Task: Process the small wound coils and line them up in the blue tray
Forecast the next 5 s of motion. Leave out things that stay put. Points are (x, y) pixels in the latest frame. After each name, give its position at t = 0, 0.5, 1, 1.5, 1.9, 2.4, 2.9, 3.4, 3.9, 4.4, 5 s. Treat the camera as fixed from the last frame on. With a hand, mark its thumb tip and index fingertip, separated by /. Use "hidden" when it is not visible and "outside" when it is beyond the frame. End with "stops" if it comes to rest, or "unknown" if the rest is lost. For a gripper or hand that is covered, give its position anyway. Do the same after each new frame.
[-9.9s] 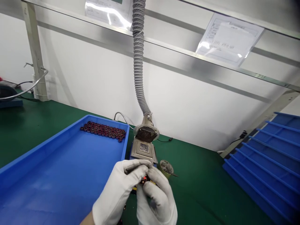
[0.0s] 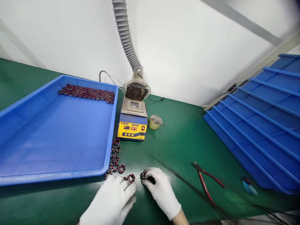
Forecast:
small copper-wound ring coil: (144, 176) (150, 117) (140, 114) (136, 106) (130, 102) (113, 109) (126, 109) (118, 108) (117, 109) (117, 107) (110, 110)
left hand: (130, 194)/(134, 189) (149, 128)/(152, 111) (141, 128)/(145, 112) (131, 122)/(135, 115) (124, 122)/(125, 106) (125, 113)/(125, 114) (132, 127)/(138, 112) (123, 119)/(121, 111) (126, 120)/(128, 119) (125, 118)/(126, 118) (116, 101)/(119, 103)
right hand: (145, 182)/(146, 181) (157, 119)/(153, 113) (150, 111)/(148, 117) (128, 118)/(133, 110) (141, 112)/(134, 108) (128, 119)/(128, 111) (137, 115)/(132, 109) (133, 118)/(132, 114) (135, 121)/(136, 117) (135, 119)/(139, 120) (123, 128)/(123, 134)

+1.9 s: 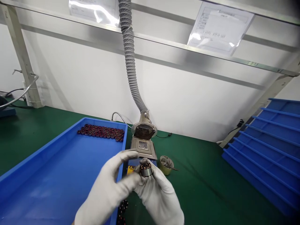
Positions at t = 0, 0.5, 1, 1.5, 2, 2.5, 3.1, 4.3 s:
small copper-wound ring coil: (146, 169) (135, 179) (142, 175) (137, 175) (137, 177) (137, 176) (131, 176) (129, 174)
left hand: (136, 175)/(138, 158) (139, 170)/(139, 171) (144, 183)/(149, 167) (136, 175)/(135, 167) (139, 177)/(142, 176) (138, 175)/(140, 176) (132, 158)/(133, 158) (135, 163)/(133, 155)
right hand: (153, 168)/(146, 162) (142, 176)/(141, 165) (149, 170)/(144, 163) (145, 173)/(144, 167) (147, 176)/(147, 169) (147, 175)/(150, 173) (135, 182)/(136, 193) (134, 179)/(136, 193)

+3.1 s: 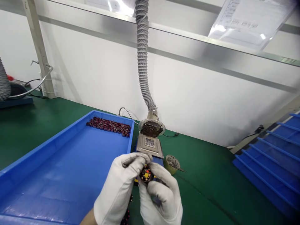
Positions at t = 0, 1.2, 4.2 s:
small copper-wound ring coil: (146, 174) (146, 173) (158, 144)
left hand: (144, 155)/(145, 155) (146, 161)/(143, 152) unknown
right hand: (145, 179)/(146, 190) (143, 176)/(146, 191) (160, 149)/(154, 145)

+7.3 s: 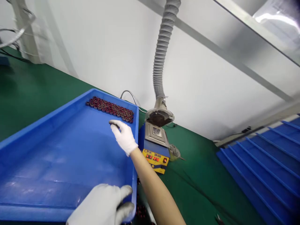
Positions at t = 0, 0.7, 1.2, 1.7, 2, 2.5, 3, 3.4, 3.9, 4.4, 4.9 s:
small copper-wound ring coil: hidden (159, 181) (212, 177) (197, 169) (200, 174) (198, 168) (196, 170) (192, 166) (199, 163) (200, 170) (192, 172)
left hand: (128, 202)/(128, 197) (131, 185)/(130, 180) (195, 173)/(212, 169) (187, 171)/(197, 161) (196, 171)/(206, 167) (181, 167)/(199, 158) (189, 156)/(197, 161) (189, 156)/(198, 157) (190, 171)/(191, 151) (207, 180)/(206, 169) (190, 167)/(195, 165)
right hand: (114, 127)/(111, 123) (152, 180)/(152, 180) (229, 180)/(207, 164) (220, 179)/(206, 162) (201, 171)/(204, 173) (202, 172)/(194, 153) (204, 175)/(189, 158) (200, 171)/(192, 156) (210, 162)/(196, 156) (203, 161)/(192, 158) (196, 173)/(187, 162)

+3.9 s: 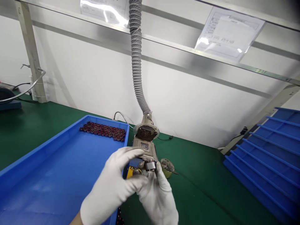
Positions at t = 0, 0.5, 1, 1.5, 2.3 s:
small copper-wound ring coil: (150, 166) (150, 171) (141, 174) (143, 176) (145, 178)
left hand: (145, 174)/(144, 156) (151, 179)/(150, 169) (139, 170)/(139, 166) (139, 170)/(141, 171) (148, 165)/(147, 158)
right hand: (158, 163)/(150, 160) (155, 164)/(148, 163) (145, 174)/(143, 166) (147, 178)/(146, 165) (141, 177)/(143, 184)

